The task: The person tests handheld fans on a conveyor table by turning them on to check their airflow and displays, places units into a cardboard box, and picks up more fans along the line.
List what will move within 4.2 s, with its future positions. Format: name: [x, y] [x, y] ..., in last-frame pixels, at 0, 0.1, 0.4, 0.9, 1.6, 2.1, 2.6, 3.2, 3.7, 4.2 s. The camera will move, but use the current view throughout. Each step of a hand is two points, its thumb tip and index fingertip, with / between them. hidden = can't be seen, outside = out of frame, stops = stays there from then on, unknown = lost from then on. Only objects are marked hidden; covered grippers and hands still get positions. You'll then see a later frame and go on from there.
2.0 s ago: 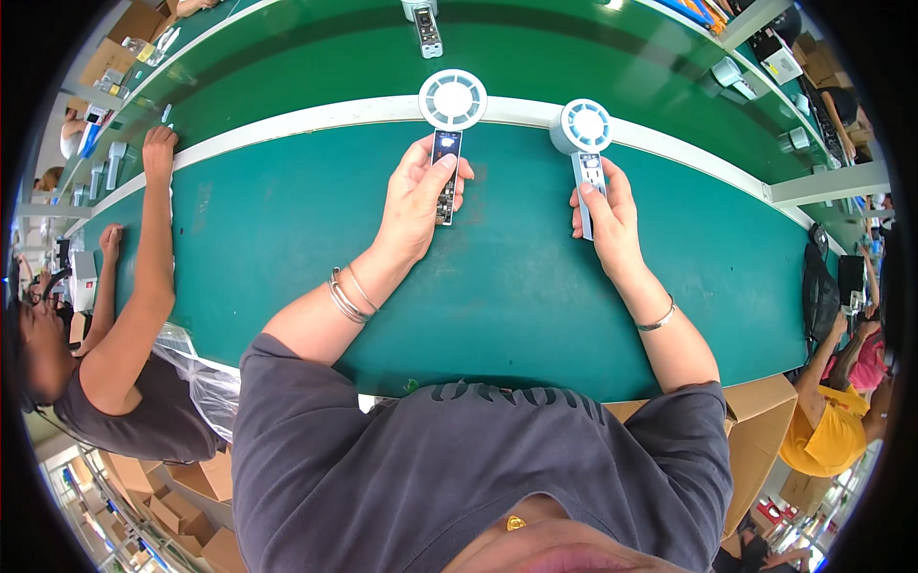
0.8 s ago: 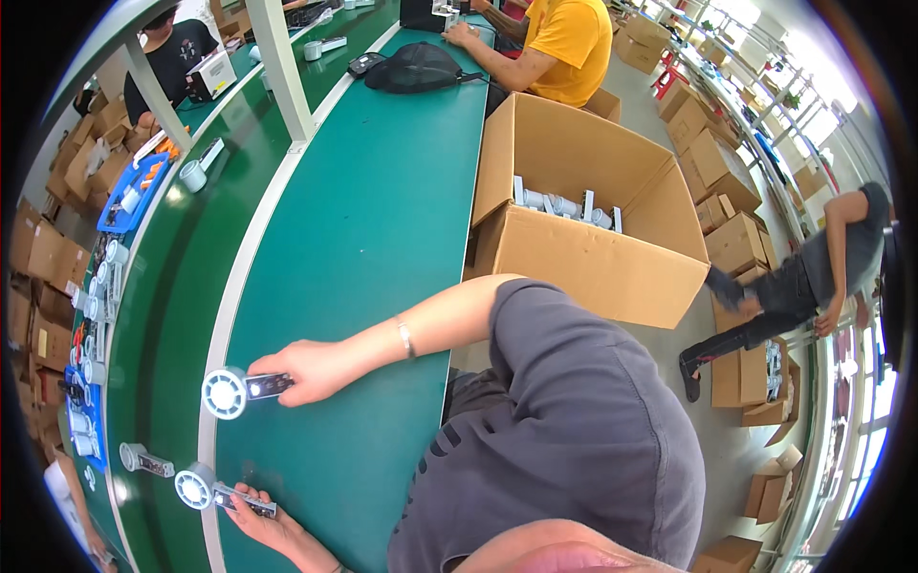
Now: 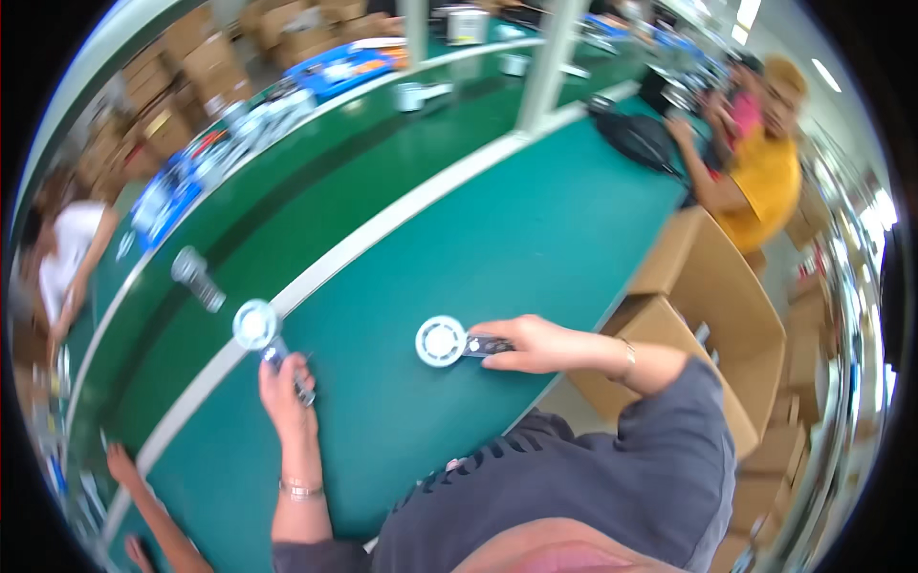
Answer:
light blue handheld fan: [459, 342] [436, 308] [537, 246] [383, 391] [496, 135] [408, 178] [253, 237] [231, 262] [226, 229] [214, 243]
left hand: [289, 360]/[283, 351] [292, 358]/[287, 350] [288, 360]/[283, 354] [292, 354]/[285, 344] [293, 356]/[285, 345] [293, 354]/[285, 344] [292, 356]/[287, 348] [292, 355]/[285, 345] [277, 357]/[282, 345] [271, 367]/[276, 347]
right hand: [487, 354]/[466, 322] [486, 337]/[470, 300] [597, 362]/[549, 275] [455, 379]/[430, 349] [563, 216]/[478, 139] [458, 271]/[448, 207] [349, 255]/[342, 207] [301, 239]/[289, 217] [258, 243]/[270, 218] [253, 272]/[265, 262]

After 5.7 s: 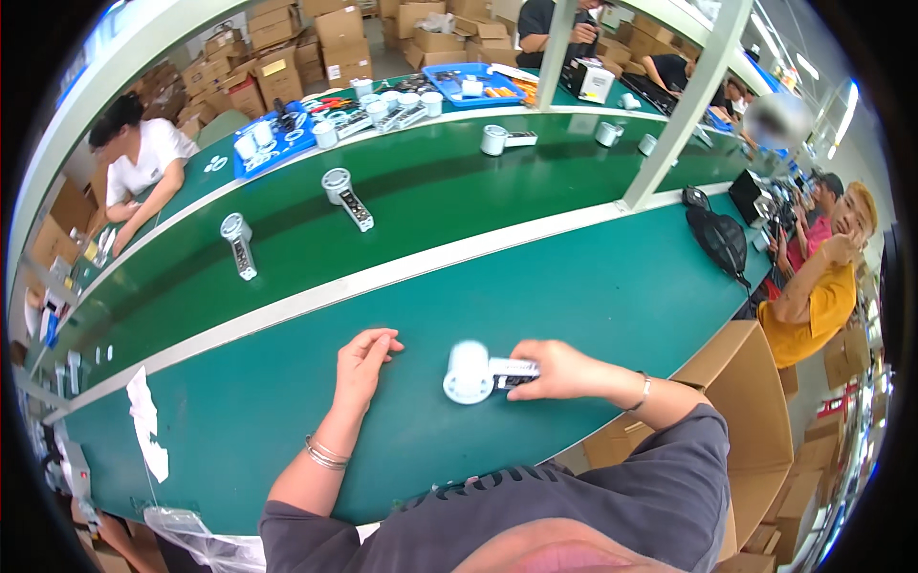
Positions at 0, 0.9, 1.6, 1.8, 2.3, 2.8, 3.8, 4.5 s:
light blue handheld fan: [482, 374] [503, 328] [734, 483] [686, 454] [594, 262] [507, 164] [397, 165] [394, 169]
left hand: [383, 339]/[392, 337] [391, 342]/[399, 338] [394, 341]/[401, 338] [392, 341]/[399, 335] [395, 347]/[401, 343] [398, 346]/[403, 341] [386, 345]/[394, 340] [391, 405]/[495, 343]
right hand: [513, 395]/[513, 365] [523, 361]/[522, 345] [739, 430]/[750, 351] [690, 376]/[653, 281] [612, 320]/[623, 237] [528, 227]/[515, 195] [403, 184]/[410, 183] [414, 182]/[426, 174]

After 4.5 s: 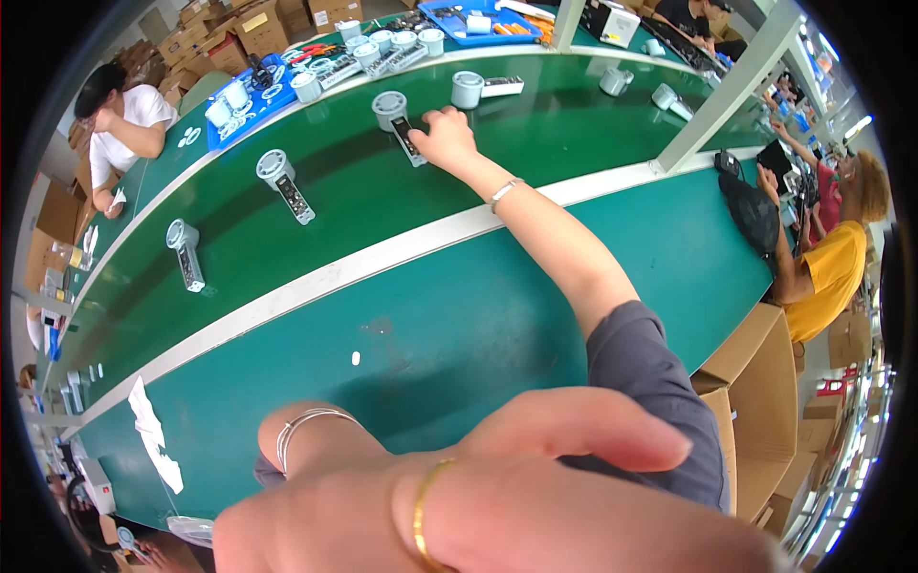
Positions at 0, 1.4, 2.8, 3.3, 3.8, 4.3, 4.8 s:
light blue handheld fan: [397, 122] [311, 166] stops
light blue handheld fan: hidden hidden hidden [360, 132] [483, 350] [792, 357] [371, 328]

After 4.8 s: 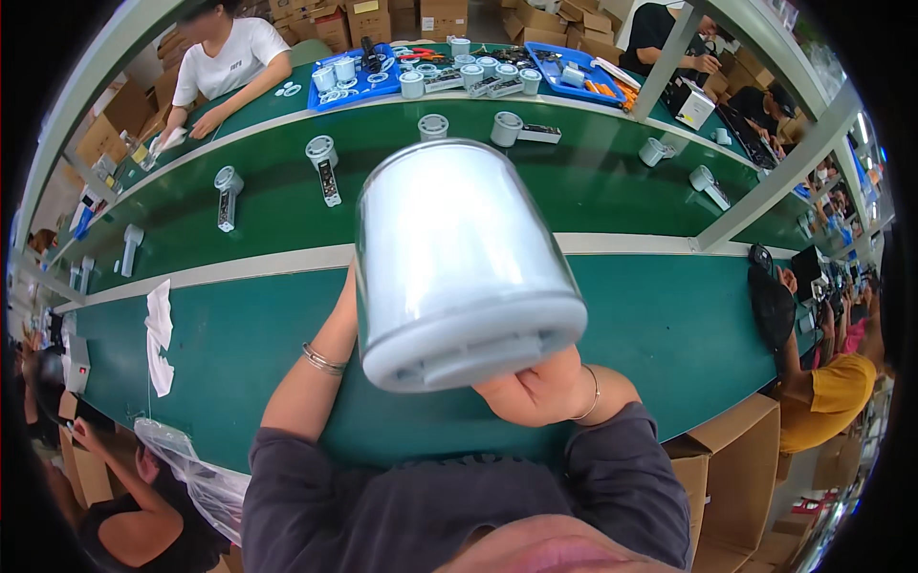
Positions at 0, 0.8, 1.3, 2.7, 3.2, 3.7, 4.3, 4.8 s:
light blue handheld fan: [466, 265] [568, 300] [593, 419] [620, 253] [681, 514] [501, 214] [486, 162] [539, 137]
left hand: [404, 248]/[414, 241] [410, 250]/[411, 244] [405, 233]/[409, 224] [410, 259]/[410, 252] [405, 257]/[404, 251] [410, 257]/[410, 248] [406, 257]/[407, 247] [432, 220]/[431, 212]
right hand: [453, 375]/[477, 268] [548, 344]/[555, 293] [554, 414]/[570, 379] [563, 333]/[625, 261] [569, 359]/[589, 303] [500, 322]/[535, 259] [501, 188]/[482, 197] [546, 157]/[528, 176]

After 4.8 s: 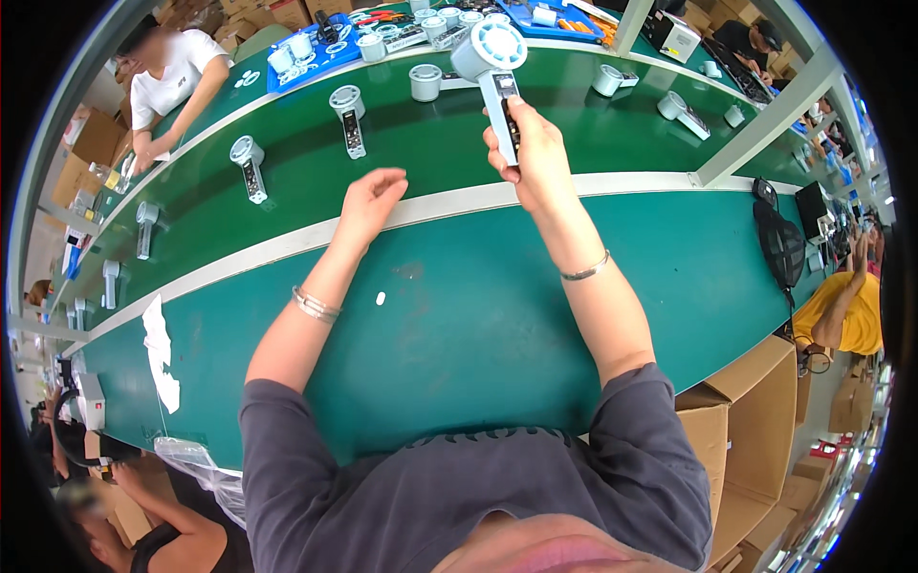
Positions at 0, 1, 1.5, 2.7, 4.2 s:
light blue handheld fan: [495, 74] [495, 63] [475, 89] [421, 117] [421, 117]
light blue handheld fan: [435, 82] [431, 80] [445, 154] [453, 253] [449, 268]
light blue handheld fan: [612, 80] [612, 80] [612, 80] [627, 168] [573, 185]
light blue handheld fan: [680, 113] [680, 113] [680, 113] [680, 113] [758, 258]
left hand: [404, 185]/[402, 176] [430, 86]/[394, 75] [384, 202]/[396, 155] [418, 289]/[382, 231] [404, 284]/[379, 239]
right hand: [513, 98]/[497, 121] [543, 71]/[497, 86] [476, 114]/[484, 126] [574, 175]/[570, 159] [749, 271]/[753, 280]

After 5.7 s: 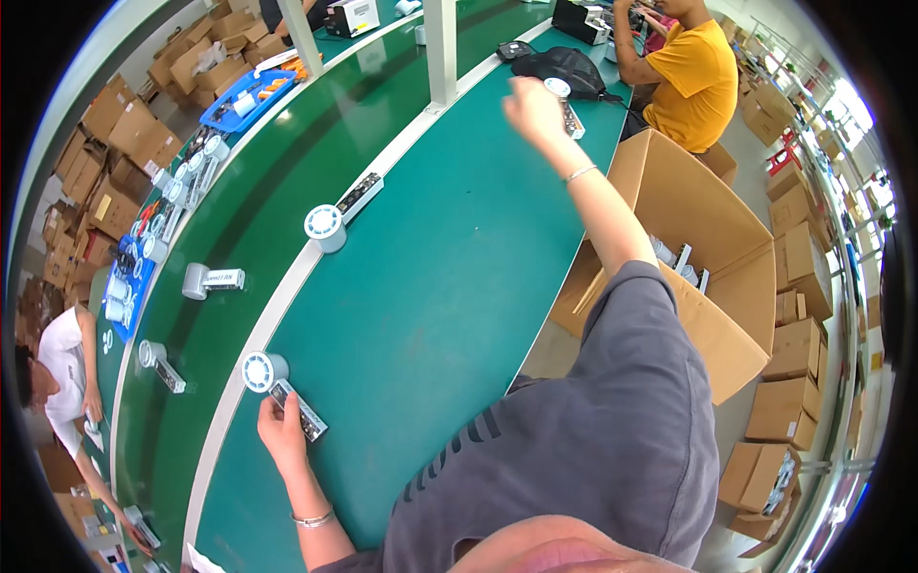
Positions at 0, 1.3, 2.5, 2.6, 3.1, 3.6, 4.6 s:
light blue handheld fan: [277, 388] [207, 350] [195, 357] [194, 361] [190, 369] [177, 427] [179, 455]
light blue handheld fan: [339, 215] [235, 251] [235, 248] [235, 247] [238, 239] [249, 237] [323, 234]
left hand: [288, 394]/[286, 396] [216, 362]/[217, 347] [217, 369]/[199, 356] [216, 373]/[199, 360] [212, 383]/[200, 371] [218, 435]/[179, 418] [237, 467]/[198, 426]
right hand: [514, 99]/[519, 90] [252, 271]/[246, 262] [255, 274]/[242, 245] [256, 275]/[242, 245] [262, 272]/[242, 240] [283, 296]/[253, 247] [350, 346]/[306, 340]

